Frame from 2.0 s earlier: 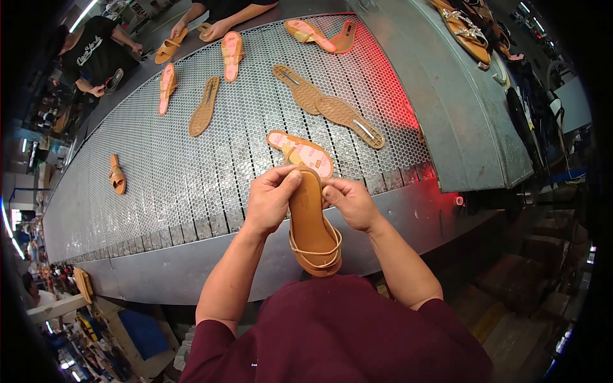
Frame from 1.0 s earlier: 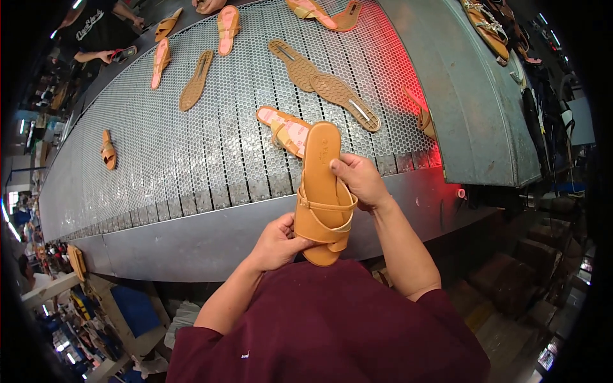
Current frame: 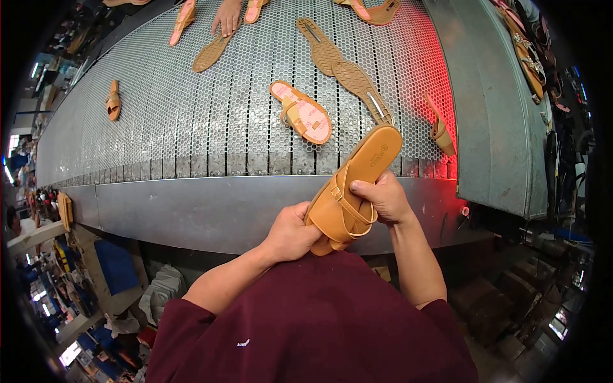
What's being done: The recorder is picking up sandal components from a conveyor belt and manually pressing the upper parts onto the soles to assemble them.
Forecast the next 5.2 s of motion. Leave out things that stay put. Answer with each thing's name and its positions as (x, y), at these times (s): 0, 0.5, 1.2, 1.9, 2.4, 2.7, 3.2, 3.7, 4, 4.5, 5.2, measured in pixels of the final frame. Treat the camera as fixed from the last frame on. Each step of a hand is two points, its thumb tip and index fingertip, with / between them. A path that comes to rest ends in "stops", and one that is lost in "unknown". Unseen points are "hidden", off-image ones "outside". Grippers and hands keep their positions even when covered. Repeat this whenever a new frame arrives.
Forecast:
tan strappy sandal: (352, 191) (342, 190) (238, 59) stops
tan sandal upper with pink underside: (302, 112) (302, 112) (302, 112) (305, 108) (283, 147) (302, 175) (368, 197) (385, 190) (381, 187) (384, 187) (388, 187)
brown sole with metal shank: (364, 92) (364, 92) (364, 92) (375, 133) (389, 86) (375, 175) (393, 175) (378, 180) (398, 175) hidden hidden
left hand: (329, 223)/(333, 214) (330, 215)/(332, 205) (232, 98)/(226, 98) (298, 116)/(303, 102) (247, 139)/(243, 129) (258, 145)/(261, 138) (348, 158)/(351, 155) (352, 150)/(349, 150) (371, 157)/(368, 146) (383, 160)/(379, 147) (385, 159)/(384, 150)
right hand: (354, 183)/(344, 174) (352, 173)/(342, 171) (367, 146)/(385, 131) (367, 172)/(381, 154) (374, 116)/(371, 116) (364, 209)/(379, 189) (376, 222)/(367, 215) (389, 206)/(386, 200) (381, 206)/(377, 201) (384, 206)/(379, 202) (387, 204)/(383, 201)

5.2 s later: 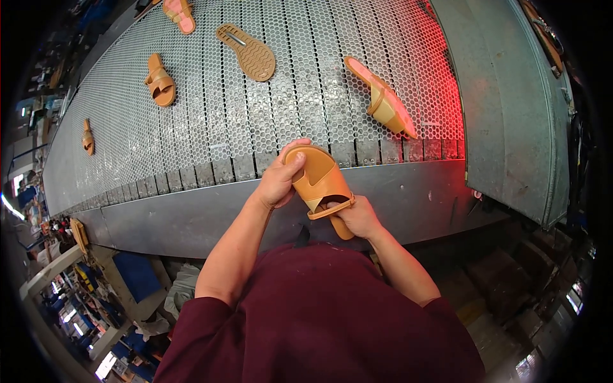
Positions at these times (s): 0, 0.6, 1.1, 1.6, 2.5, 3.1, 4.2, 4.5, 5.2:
tan sandal upper with pink underside: (321, 187) (316, 192) (313, 199) (316, 204) (346, 191) (352, 189) (368, 183) (367, 181) (353, 194)
left hand: (302, 153)/(308, 141) (300, 162)/(301, 149) (303, 174)/(299, 165) (317, 186)/(315, 183) (324, 164)/(325, 158) (344, 159)/(342, 156) (354, 157)/(353, 153) (349, 154)/(351, 155) (324, 175)/(322, 176)
right hand: (329, 205)/(326, 201) (325, 209)/(323, 203) (326, 215)/(324, 207) (332, 220)/(332, 209) (362, 210)/(358, 201) (370, 208)/(366, 201) (389, 202)/(383, 195) (391, 200)/(385, 193) (400, 200)/(400, 209)

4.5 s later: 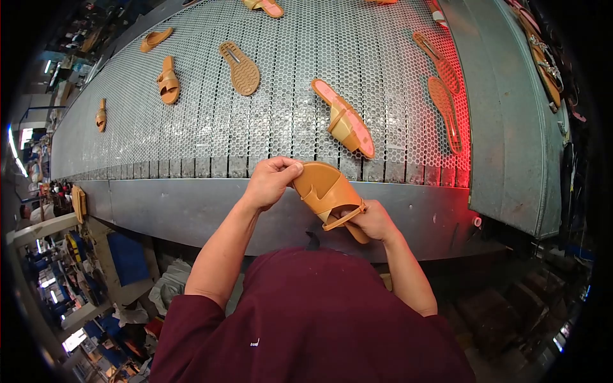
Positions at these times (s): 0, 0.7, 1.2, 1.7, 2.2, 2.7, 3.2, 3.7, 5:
tan sandal upper with pink underside: (329, 197) (325, 210) (326, 210) (357, 215) (371, 218) (378, 218) (411, 222) (441, 209) (460, 197)
left hand: (299, 165)/(304, 166) (285, 184)/(284, 185) (345, 237)/(362, 218) (357, 238)/(371, 209) (365, 239)/(378, 207) (369, 240)/(383, 209) (404, 229)/(409, 195) (437, 182)/(432, 171) (443, 138)/(440, 143)
right hand: (343, 215)/(339, 209) (356, 219)/(357, 228) (358, 222)/(359, 232) (373, 236)/(380, 206) (379, 240)/(382, 207) (382, 238)/(391, 208) (413, 214)/(415, 192) (443, 177)/(437, 168) (451, 169)/(439, 176)

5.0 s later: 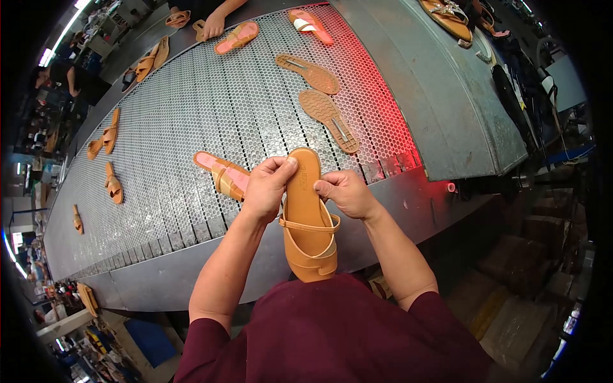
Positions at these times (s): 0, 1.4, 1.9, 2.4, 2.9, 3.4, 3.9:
tan sandal upper with pink underside: (308, 216) (338, 199) (346, 201) (347, 194) (314, 186) (207, 99) (207, 99)
brown sole with shank slot: (329, 120) (329, 120) (329, 120) (329, 120) (329, 120) (328, 119) (334, 178)
left hand: (292, 159)/(296, 164) (327, 232)/(329, 223) (336, 235)/(336, 228) (338, 228)/(338, 222) (310, 216)/(310, 208) (254, 167)/(234, 156) (241, 183)/(238, 170)
right hand: (314, 184)/(311, 195) (348, 170)/(335, 173) (342, 195)/(332, 194) (341, 192)/(334, 189) (346, 177)/(342, 180) (334, 156)/(344, 132) (353, 210)/(352, 186)

